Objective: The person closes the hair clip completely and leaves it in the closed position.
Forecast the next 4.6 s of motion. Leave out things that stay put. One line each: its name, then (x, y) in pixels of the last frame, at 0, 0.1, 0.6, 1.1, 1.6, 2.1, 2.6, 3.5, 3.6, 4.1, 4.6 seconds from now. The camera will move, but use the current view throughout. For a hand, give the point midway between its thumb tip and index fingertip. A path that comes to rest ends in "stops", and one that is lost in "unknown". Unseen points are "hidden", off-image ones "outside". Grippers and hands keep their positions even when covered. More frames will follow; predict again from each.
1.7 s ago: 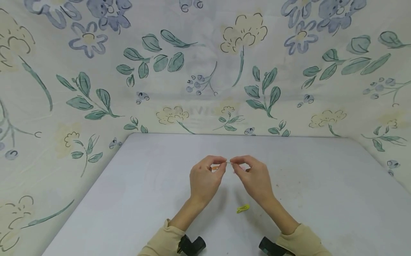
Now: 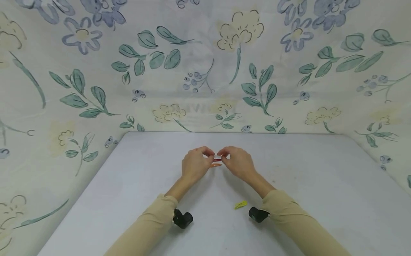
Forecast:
white hair clip: (218, 157) (217, 159) (217, 164) (217, 168) stops
left hand: (203, 155) (203, 158) (203, 163) (202, 166) (201, 167) (203, 165) (205, 164) (213, 171) (214, 173) (218, 185) (221, 197)
right hand: (210, 155) (210, 158) (210, 163) (210, 167) (212, 165) (213, 165) (215, 165) (223, 164) (224, 167) (233, 183) (235, 198)

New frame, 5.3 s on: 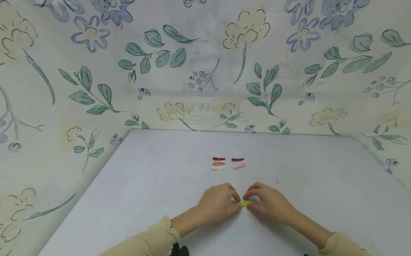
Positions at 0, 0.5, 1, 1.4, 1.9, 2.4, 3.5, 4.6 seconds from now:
yellow hair clip: (243, 203) (242, 204) (242, 205) (242, 203) (241, 201) (239, 195) (236, 159) (234, 156)
left hand: (228, 204) (226, 203) (226, 203) (227, 203) (226, 201) (224, 192) (222, 158) (219, 154)
right hand: (237, 202) (237, 204) (236, 202) (236, 201) (235, 200) (233, 195) (229, 161) (228, 155)

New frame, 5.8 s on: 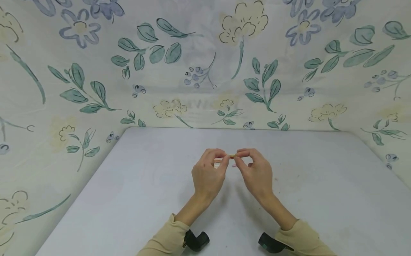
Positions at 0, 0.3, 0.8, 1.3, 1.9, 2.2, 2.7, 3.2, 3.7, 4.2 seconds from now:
yellow hair clip: (232, 156) (232, 156) (233, 156) (233, 156) (238, 150) (239, 153) (239, 161) (239, 167) stops
left hand: (217, 155) (216, 156) (217, 156) (219, 155) (223, 151) (224, 154) (223, 161) (222, 167) (221, 164) (220, 164)
right hand: (225, 156) (225, 156) (226, 156) (227, 155) (232, 150) (233, 152) (232, 161) (232, 166) stops

